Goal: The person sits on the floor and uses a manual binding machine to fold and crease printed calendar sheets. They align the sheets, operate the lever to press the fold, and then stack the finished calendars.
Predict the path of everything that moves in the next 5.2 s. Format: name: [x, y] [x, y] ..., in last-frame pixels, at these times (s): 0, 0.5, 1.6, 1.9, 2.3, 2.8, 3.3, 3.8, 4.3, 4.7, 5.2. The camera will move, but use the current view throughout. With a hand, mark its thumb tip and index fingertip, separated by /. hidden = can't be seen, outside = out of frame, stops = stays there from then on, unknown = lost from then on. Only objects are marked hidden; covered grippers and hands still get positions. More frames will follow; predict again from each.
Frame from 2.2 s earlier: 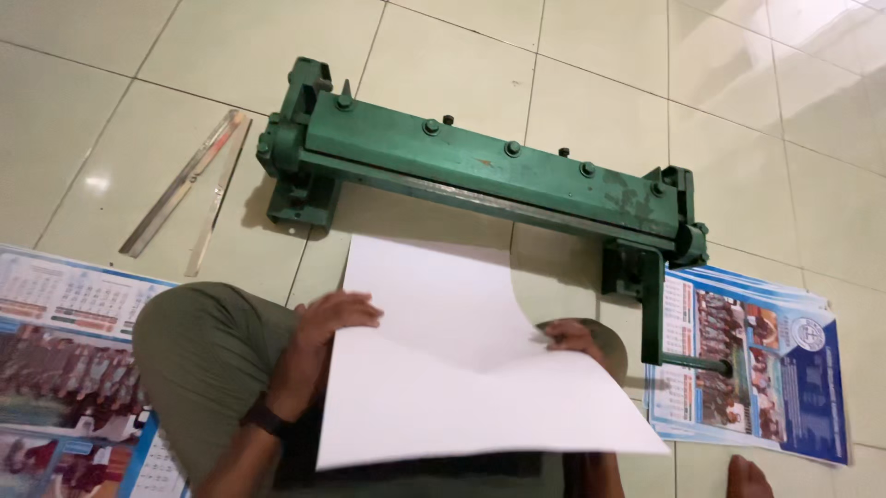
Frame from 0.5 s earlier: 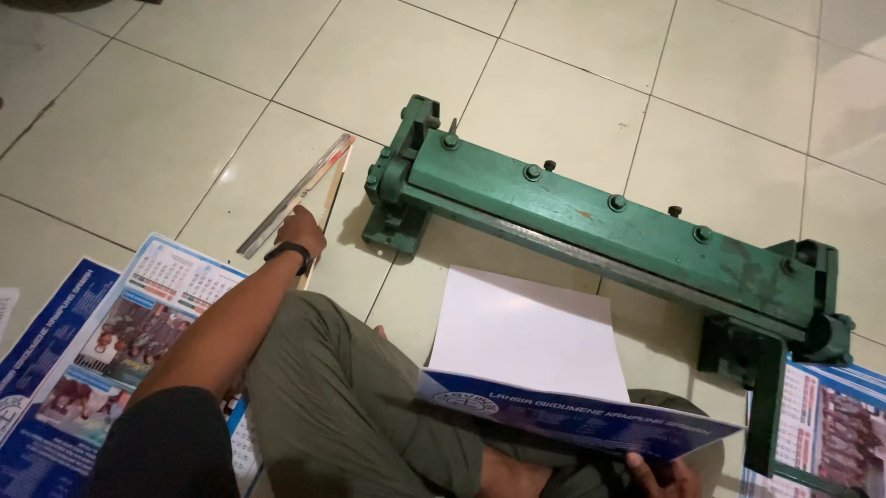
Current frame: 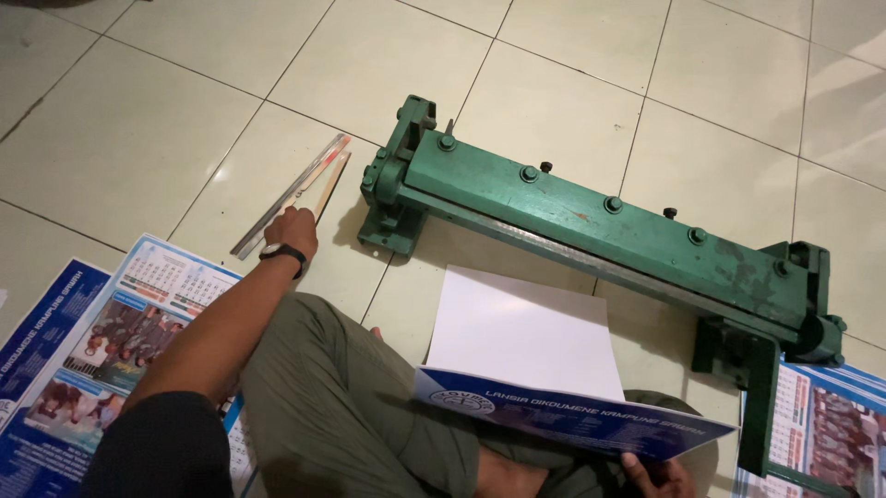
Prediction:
blue and white calendar sheet set: [537, 367] [532, 365] [553, 410] [564, 412] [567, 399] [565, 392] [547, 402] [544, 403] [543, 391] [540, 379] [568, 377]
thin metal binding strip: [320, 208] [320, 213] [657, 285] [617, 284] [602, 261] [595, 256] [603, 260] [590, 256] [592, 256] [594, 259] [600, 267]
left hand: [302, 234]/[306, 233] [302, 237]/[293, 213] [652, 279]/[649, 280] [622, 284]/[610, 284] [607, 254]/[611, 268] [602, 253]/[605, 263] [620, 283]/[597, 286] [565, 280]/[603, 258] [566, 289]/[606, 260] [562, 296]/[614, 261] [410, 326]/[476, 338]
right hand: [627, 455]/[638, 440] [625, 452]/[632, 445] [624, 475]/[614, 476] [618, 466]/[612, 471] [620, 465]/[612, 472] [617, 466]/[614, 472] [617, 464]/[610, 467] [624, 473]/[620, 479] [619, 469]/[607, 459] [607, 455]/[604, 453] [647, 422]/[648, 419]

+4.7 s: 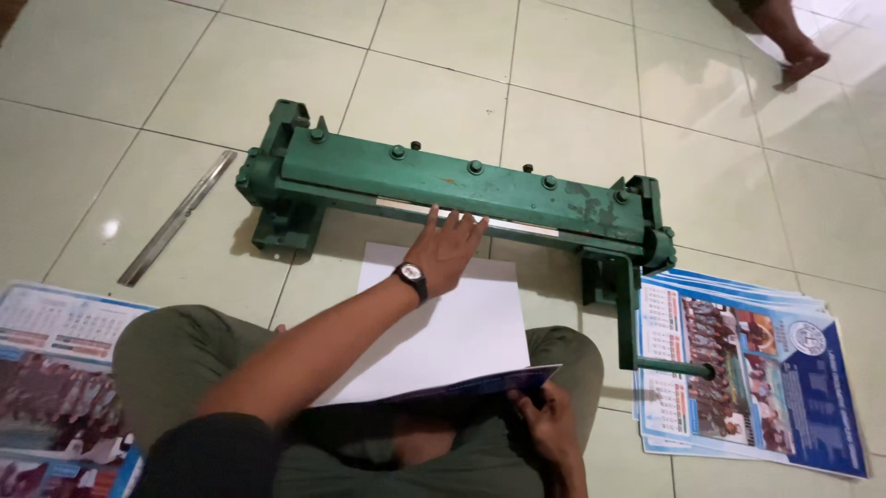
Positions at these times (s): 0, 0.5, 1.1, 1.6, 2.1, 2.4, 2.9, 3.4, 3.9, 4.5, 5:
blue and white calendar sheet set: [446, 339] [448, 317] [436, 203] [429, 199] [421, 211] [419, 209] [458, 257] [427, 197] [435, 209] [449, 213] [456, 291]
left hand: [450, 259]/[486, 219] [263, 276]/[349, 292] [320, 242]/[311, 233] [317, 226]/[316, 223] [317, 244]/[318, 239] [323, 230]/[316, 227] [351, 234]/[362, 238] [316, 219]/[311, 217] [322, 222]/[318, 225] [340, 238]/[337, 228] [374, 303]/[382, 303]
right hand: [512, 391]/[511, 390] [536, 351]/[539, 350] [553, 250]/[554, 256] [508, 250]/[508, 255] [510, 268]/[514, 275] [517, 269]/[517, 277] [568, 265]/[573, 274] [527, 263]/[527, 264] [521, 258]/[521, 268] [540, 265]/[535, 277] [560, 315]/[541, 317]

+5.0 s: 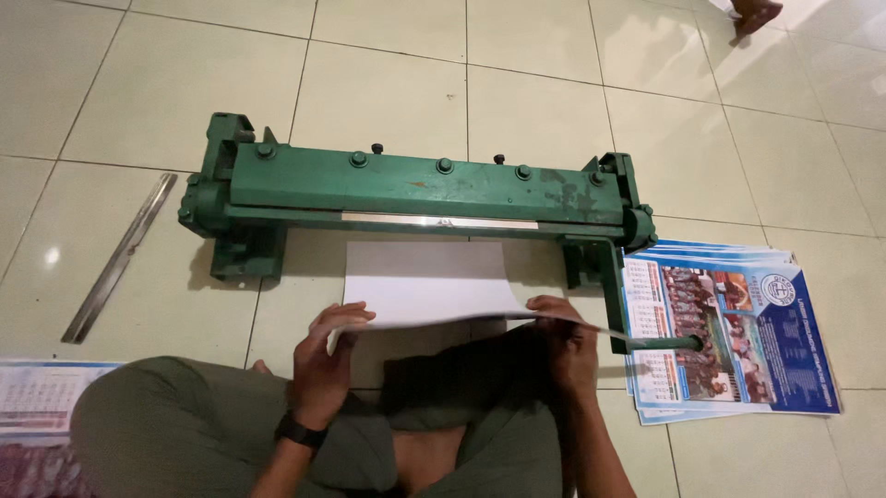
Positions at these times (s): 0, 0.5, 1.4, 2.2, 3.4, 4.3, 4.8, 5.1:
blue and white calendar sheet set: [443, 302] [446, 285] [442, 283] [441, 282] [441, 224] [403, 240] [416, 230] [415, 245]
left hand: [357, 328]/[365, 326] [366, 304]/[365, 307] [371, 270]/[368, 276] [369, 269]/[367, 275] [285, 192]/[273, 170] [291, 234]/[277, 210] [310, 242]/[272, 217] [300, 259]/[288, 236]
right hand: [553, 313]/[533, 315] [510, 305]/[515, 289] [520, 278]/[520, 276] [516, 281]/[517, 281] [602, 217]/[610, 221] [532, 243]/[525, 248] [537, 247]/[532, 252] [537, 248]/[528, 255]

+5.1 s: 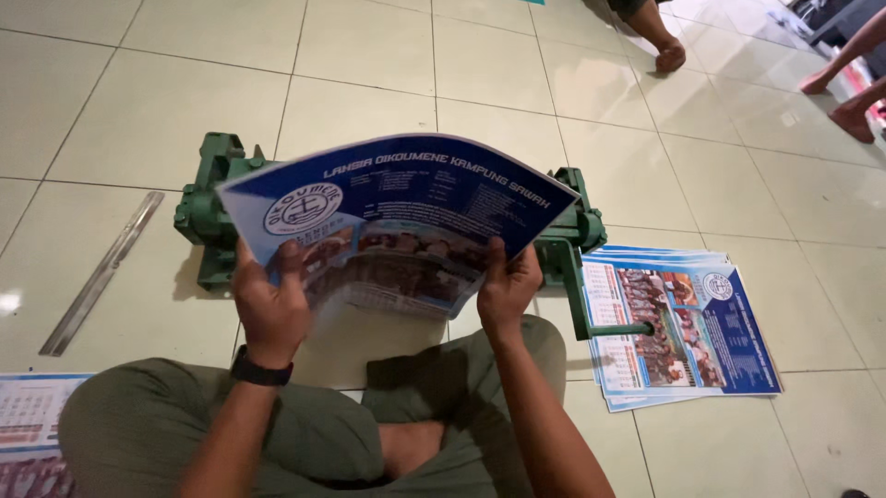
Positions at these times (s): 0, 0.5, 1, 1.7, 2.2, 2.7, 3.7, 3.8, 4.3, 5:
blue and white calendar sheet set: [395, 232] [428, 232] [421, 223] [432, 312] [448, 314] [418, 300] [412, 294] stops
left hand: [293, 241]/[282, 223] [317, 239]/[315, 228] [319, 231]/[322, 234] [343, 312]/[349, 303] [346, 351]/[325, 323] [340, 315]/[337, 322] [341, 296]/[343, 297] [341, 296]/[344, 297] [344, 295]/[351, 295] [348, 293]/[354, 291]
right hand: [500, 236]/[493, 243] [547, 232]/[542, 240] [527, 240]/[523, 236] [543, 319]/[534, 308] [534, 322]/[532, 320] [493, 306]/[493, 315] [487, 290]/[488, 294] [488, 290]/[488, 294] [490, 290]/[491, 291] [490, 285]/[491, 286]

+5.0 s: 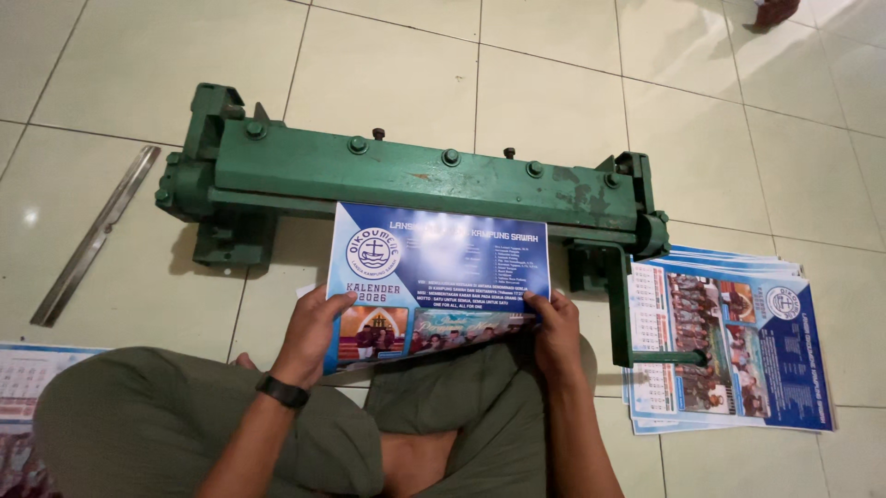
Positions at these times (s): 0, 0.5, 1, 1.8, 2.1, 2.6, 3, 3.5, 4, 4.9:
left hand: [359, 294]/[366, 291] [357, 292]/[366, 294] [356, 289]/[364, 288] [361, 288]/[368, 287] [360, 286]/[366, 285] [352, 275]/[316, 249] [474, 273]/[456, 227] [485, 262]/[456, 219] [479, 263]/[454, 219] [487, 271]/[456, 223]
right hand: [524, 291]/[524, 291] [522, 290]/[522, 288] [521, 290]/[522, 291] [511, 268]/[513, 268] [511, 263]/[515, 265] [510, 263]/[514, 265] [509, 262]/[514, 265] [509, 263]/[514, 266] [522, 253]/[519, 259] [510, 263]/[515, 259]

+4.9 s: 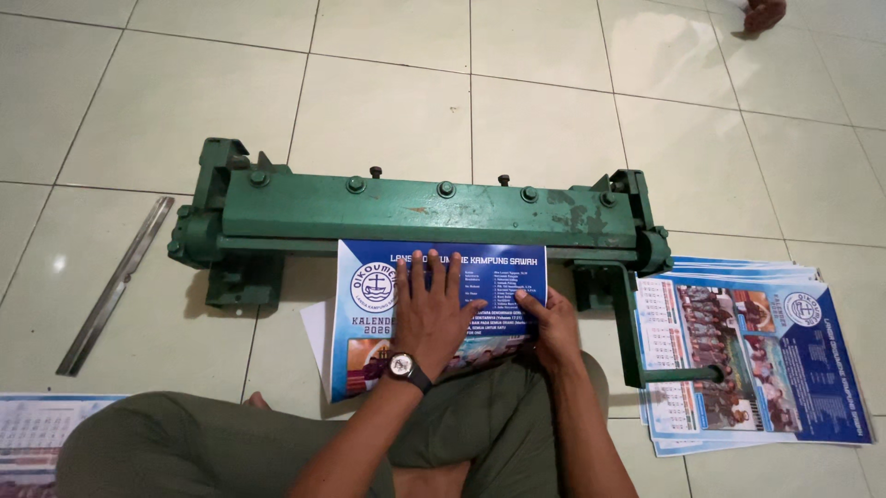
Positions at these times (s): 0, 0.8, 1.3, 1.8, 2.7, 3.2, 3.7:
blue and white calendar sheet set: [438, 318] [432, 308] [431, 292] [439, 280] [425, 308] [424, 311] [437, 300]
green binding machine lever: [634, 375] [634, 375] [634, 375] [624, 374] [641, 378] [663, 377] [722, 347]
left hand: [489, 300]/[455, 255] [482, 300]/[453, 249] [475, 293]/[444, 250] [458, 292]/[428, 246] [476, 285]/[450, 233] [473, 276]/[455, 228] [317, 211]/[310, 177]
right hand: [512, 290]/[517, 285] [517, 291]/[515, 288] [681, 366]/[741, 410] [713, 360]/[686, 350] [720, 348]/[695, 372] [755, 348]/[724, 370] [807, 315]/[789, 346]

